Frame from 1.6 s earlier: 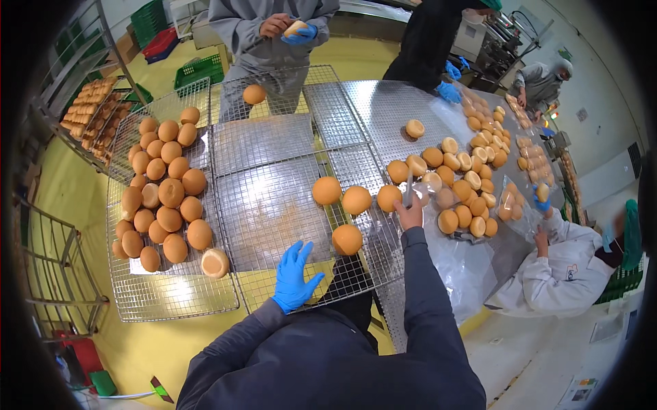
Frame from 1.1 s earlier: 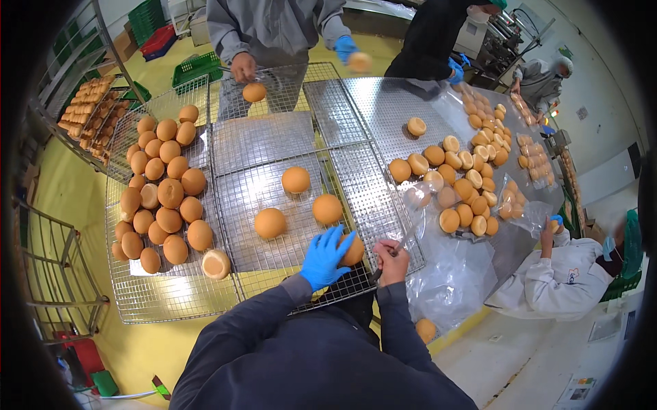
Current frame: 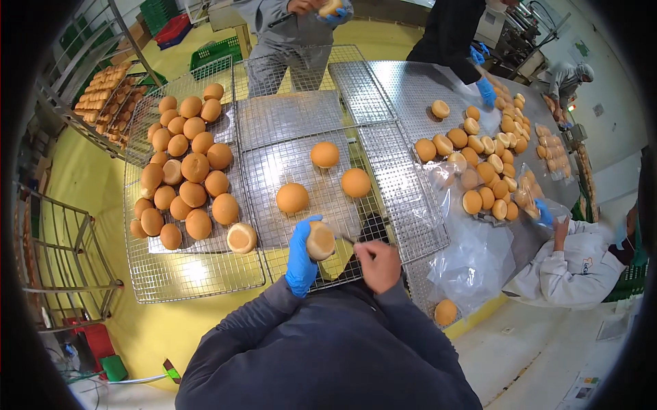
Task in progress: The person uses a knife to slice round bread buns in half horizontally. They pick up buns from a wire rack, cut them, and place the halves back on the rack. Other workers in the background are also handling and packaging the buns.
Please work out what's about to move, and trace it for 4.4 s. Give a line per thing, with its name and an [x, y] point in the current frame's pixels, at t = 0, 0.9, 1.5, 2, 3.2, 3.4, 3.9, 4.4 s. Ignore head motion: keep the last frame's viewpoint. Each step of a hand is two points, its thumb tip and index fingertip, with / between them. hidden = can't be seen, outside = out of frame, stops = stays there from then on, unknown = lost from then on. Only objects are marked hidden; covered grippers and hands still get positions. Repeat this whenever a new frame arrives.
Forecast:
knife: [349, 241] [399, 208] [415, 271] [360, 260] [335, 250] [337, 234] [329, 195] [321, 207]
round bun: [319, 240] [318, 245] [406, 234] hidden hidden hidden hidden hidden
round bun: [293, 198] [293, 198] [293, 198] [299, 205] [293, 226] [294, 229] [256, 230] [266, 232]
left hand: [302, 226]/[318, 219] [308, 220]/[342, 231] [339, 245]/[340, 233] [312, 213]/[300, 185] [286, 215]/[291, 210] [283, 218]/[295, 212] [232, 219]/[262, 197] [256, 221]/[273, 202]
right hand: [356, 254]/[356, 254] [400, 218]/[402, 221] [426, 234]/[415, 235] [351, 269]/[348, 269] [331, 271]/[328, 270] [343, 251]/[338, 251] [343, 208]/[341, 213] [331, 217]/[334, 217]

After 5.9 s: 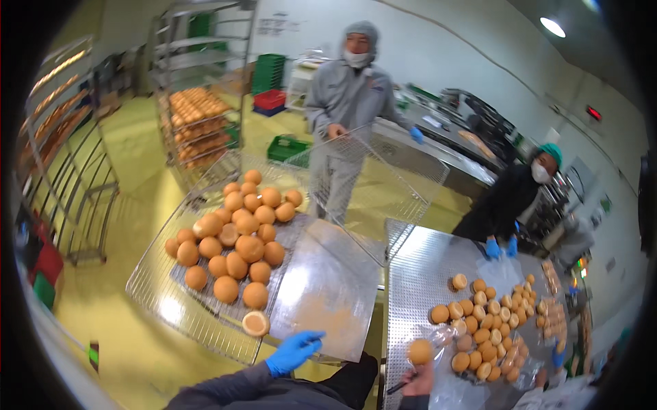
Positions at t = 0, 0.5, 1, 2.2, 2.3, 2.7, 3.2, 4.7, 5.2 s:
knife: [402, 383] [336, 353] [326, 353] [313, 352] [315, 359] [313, 375] [312, 353] [354, 370] [355, 361]
left hand: [316, 344]/[319, 335] [192, 314]/[188, 307] [179, 353]/[171, 353] [234, 370]/[233, 371] [236, 370]/[234, 371] [237, 362]/[235, 363] [227, 355]/[228, 355] [239, 361]/[238, 361] [174, 339]/[191, 337]
right hand: [423, 361]/[413, 357] [323, 367]/[322, 365] [316, 369]/[317, 367] [308, 373]/[308, 367] [308, 376]/[308, 371] [310, 385]/[308, 379] [300, 374]/[300, 370] [341, 376]/[340, 377] [341, 370]/[341, 369]

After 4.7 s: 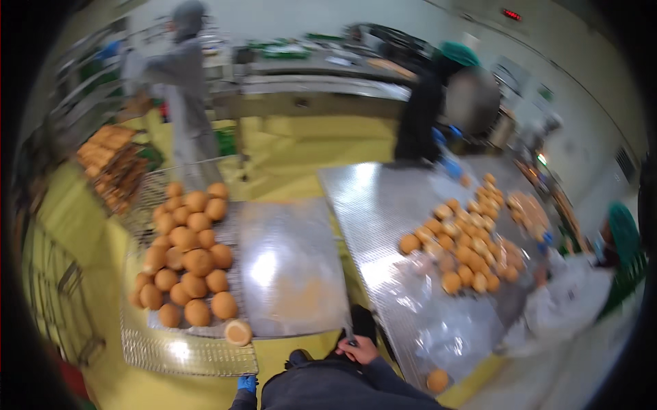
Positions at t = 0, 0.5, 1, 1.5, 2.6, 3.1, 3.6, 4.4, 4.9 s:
knife: [349, 334] [346, 325] [353, 301] [390, 309] [344, 317] [345, 318] [345, 320] [359, 323] [388, 329]
wire rack with heaped buns: [187, 266] [187, 266] [187, 266] [187, 266] [187, 266] [183, 281] [177, 282] stops
left hand: [252, 373]/[252, 373] [189, 386]/[200, 375] [190, 369]/[196, 365] [186, 372]/[193, 367] [202, 342]/[214, 327] [207, 335]/[219, 321] [204, 339]/[216, 326] [214, 363]/[221, 360] [158, 386]/[159, 384]
right hand: [341, 345]/[341, 346] [337, 339]/[337, 338] [344, 320]/[347, 318] [376, 320]/[378, 319] [332, 329]/[335, 333] [332, 329]/[332, 335] [335, 334]/[336, 335] [342, 342]/[344, 342] [372, 339]/[372, 337]

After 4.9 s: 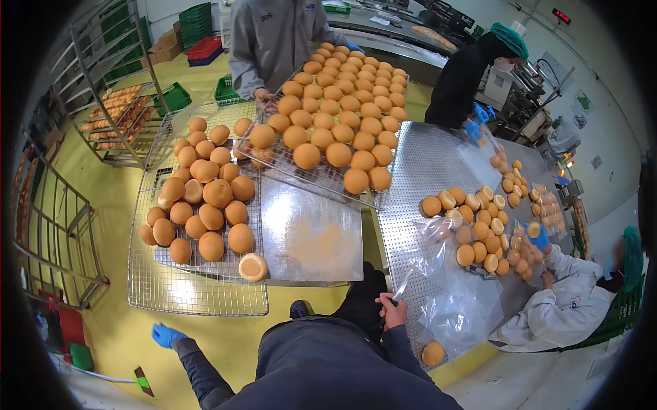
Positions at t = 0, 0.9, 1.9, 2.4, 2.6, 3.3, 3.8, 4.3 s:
knife: [399, 290] [372, 287] [347, 293] [312, 267] [315, 268] [389, 273] [404, 329] [376, 320]
round bun: hidden [278, 189] [187, 151] [155, 158] stops
wire rack with rows of buns: [334, 121] [334, 121] [334, 121] [322, 197] [330, 205] [344, 206] [356, 211] [347, 207]
left hand: [157, 323]/[158, 321] [270, 199]/[267, 168] [226, 213]/[214, 191] [199, 307]/[186, 313] [195, 309]/[181, 312] [185, 307]/[173, 310] [178, 286]/[167, 283] [278, 283]/[265, 269]
right hand: [382, 297]/[381, 295] [371, 283]/[372, 275] [357, 287]/[351, 283] [306, 288]/[302, 286] [309, 288]/[304, 285] [373, 284]/[369, 281] [405, 306]/[406, 307] [386, 303]/[381, 305]

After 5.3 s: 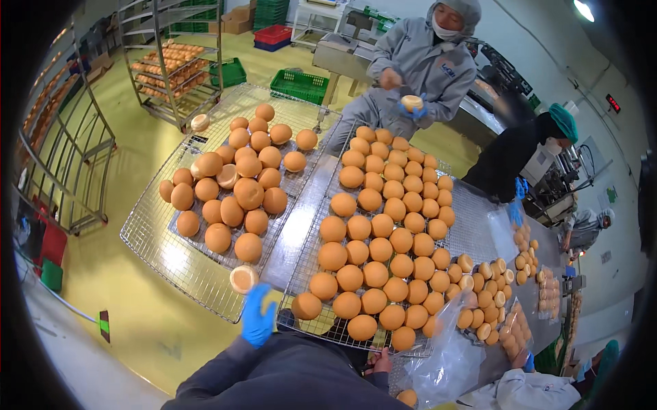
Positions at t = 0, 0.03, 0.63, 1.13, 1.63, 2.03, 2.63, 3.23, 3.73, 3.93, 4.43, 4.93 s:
knife: hidden hidden hidden hidden hidden [397, 363] [389, 326] [313, 298] [306, 295] [310, 311] [328, 315] [423, 332]
round bun: [306, 305] [306, 305] [306, 305] [306, 305] [306, 305] [306, 305] [311, 311] [287, 286] [269, 288] [273, 290] [315, 306] [485, 295]
wire rack with heaped buns: [224, 200] [224, 200] [223, 201] [224, 207] [230, 215] [235, 209] [235, 209] [235, 209] [235, 209] [235, 209] hidden hidden
left hand: [263, 300]/[257, 287] [249, 298]/[239, 282] [190, 282]/[187, 280] [196, 293]/[194, 291] [194, 301]/[195, 298] [237, 291]/[232, 277] [318, 320]/[321, 300] [269, 269]/[288, 264] [255, 274]/[269, 266] [260, 277]/[277, 270] [304, 302]/[310, 289] [320, 306]/[326, 286]
right hand: [388, 346]/[377, 348] [389, 347]/[377, 348] [393, 347]/[383, 348] [388, 346]/[379, 347] [387, 348]/[377, 349] [381, 358]/[381, 359] [386, 340]/[381, 338] [327, 305]/[328, 305] [326, 297]/[326, 298] [330, 307]/[333, 308] [319, 313]/[327, 304] [423, 324]/[420, 316]

